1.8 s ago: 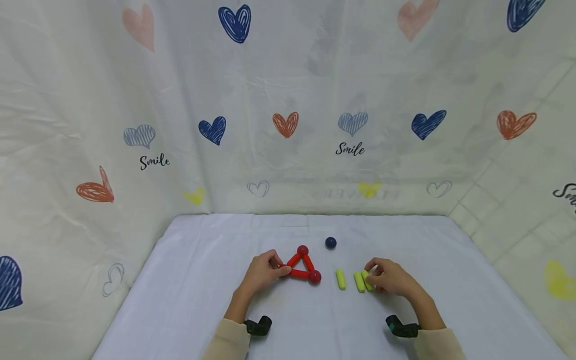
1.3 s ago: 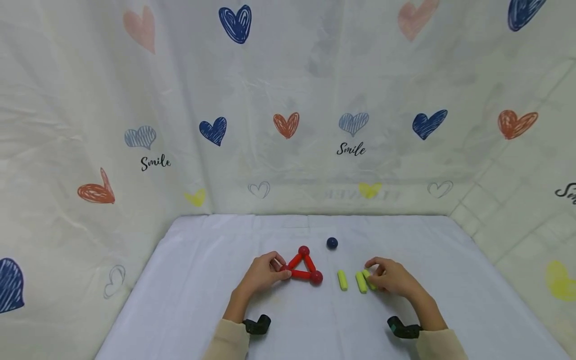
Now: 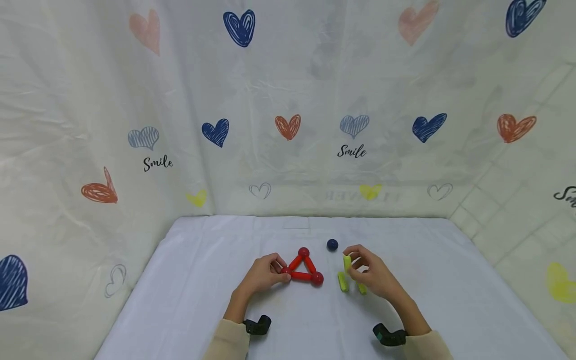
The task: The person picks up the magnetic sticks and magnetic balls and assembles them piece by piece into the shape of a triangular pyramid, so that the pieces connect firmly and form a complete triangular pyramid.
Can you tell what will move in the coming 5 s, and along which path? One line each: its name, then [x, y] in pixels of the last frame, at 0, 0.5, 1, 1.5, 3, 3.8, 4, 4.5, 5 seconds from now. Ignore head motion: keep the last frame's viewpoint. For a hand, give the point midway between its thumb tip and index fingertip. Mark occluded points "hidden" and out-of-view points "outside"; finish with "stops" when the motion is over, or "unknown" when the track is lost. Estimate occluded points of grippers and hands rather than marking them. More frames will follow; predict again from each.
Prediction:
lime green magnetic stick: [348, 264] [328, 264] [319, 266] [319, 267] [316, 263] [313, 254] [312, 252] stops
lime green magnetic stick: [363, 288] hidden hidden hidden hidden [362, 284] [361, 284] [359, 277] [351, 267]
right hand: [354, 263] [333, 263] [325, 266] [324, 269] [335, 262] [367, 278] [365, 282] [366, 275] [357, 267]

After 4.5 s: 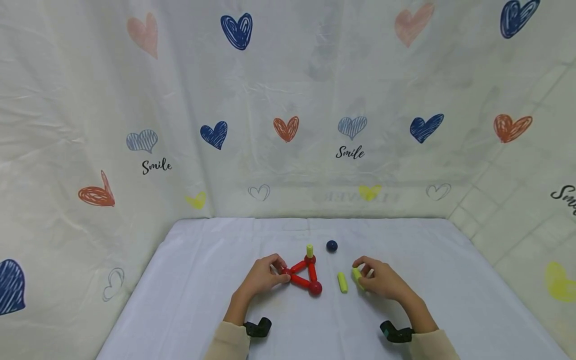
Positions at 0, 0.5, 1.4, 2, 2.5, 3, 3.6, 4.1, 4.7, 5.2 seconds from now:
lime green magnetic stick: [310, 252] [309, 250] [306, 246] [306, 246] [306, 246] [303, 247] [296, 253] [290, 254] [290, 261] [289, 261]
lime green magnetic stick: [358, 278] [349, 268] [324, 267] [320, 269] [320, 268] [322, 266] [323, 264] [319, 260] stops
right hand: [365, 276] [356, 267] [331, 267] [326, 270] [326, 270] [328, 270] [330, 268] [333, 265] [345, 273] [344, 282]

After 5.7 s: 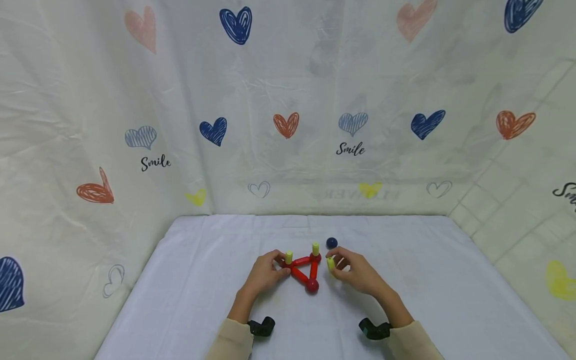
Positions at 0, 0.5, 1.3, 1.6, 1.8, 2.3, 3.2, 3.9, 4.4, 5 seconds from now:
lime green magnetic stick: [289, 258] [288, 258] [289, 260] [289, 262] [290, 265] [293, 266] [296, 262] [297, 262] [304, 267] [309, 266]
lime green magnetic stick: [316, 250] [315, 249] [314, 248] [310, 245] [307, 244] [306, 244] [305, 243] [305, 243] [302, 246] [293, 251]
lime green magnetic stick: [331, 265] [321, 266] [313, 273] [317, 268] [319, 266] [320, 264] [317, 262] [315, 262] [322, 261] [315, 250]
left hand: [296, 266] [296, 266] [297, 268] [298, 271] [299, 274] [299, 272] [301, 270] [302, 270] [307, 280] [299, 259]
right hand: [337, 266] [327, 267] [319, 272] [323, 270] [325, 269] [327, 268] [325, 267] [325, 267] [332, 268] [331, 263]

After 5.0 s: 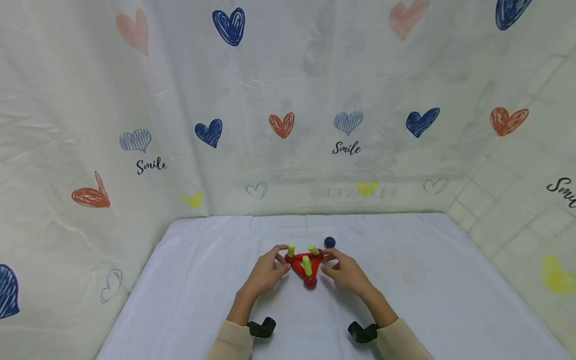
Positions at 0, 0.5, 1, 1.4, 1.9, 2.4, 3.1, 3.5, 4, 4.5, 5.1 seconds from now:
lime green magnetic stick: [291, 251] [294, 261] [297, 264] [298, 263] [302, 265] [302, 264] [301, 265] [299, 263] stops
dark blue magnetic ball: [329, 242] [329, 242] [329, 242] [329, 242] [329, 242] [329, 242] [329, 242] [329, 242] [329, 242] [331, 241] [312, 244]
left hand: [297, 259] [301, 264] [304, 269] [305, 270] [306, 272] [307, 271] [306, 273] [303, 273] [300, 270] stops
right hand: [329, 262] [326, 275] [328, 276] [327, 276] [328, 275] [326, 273] [328, 273] [340, 249] [336, 243] [336, 243] [318, 246]

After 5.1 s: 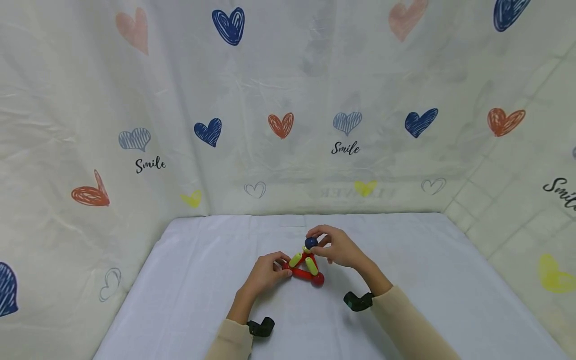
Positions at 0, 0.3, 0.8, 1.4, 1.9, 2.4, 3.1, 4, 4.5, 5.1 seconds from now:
right hand: [317, 245] [312, 249] [311, 252] [311, 255] [311, 254] [312, 254] [323, 263] [327, 272] stops

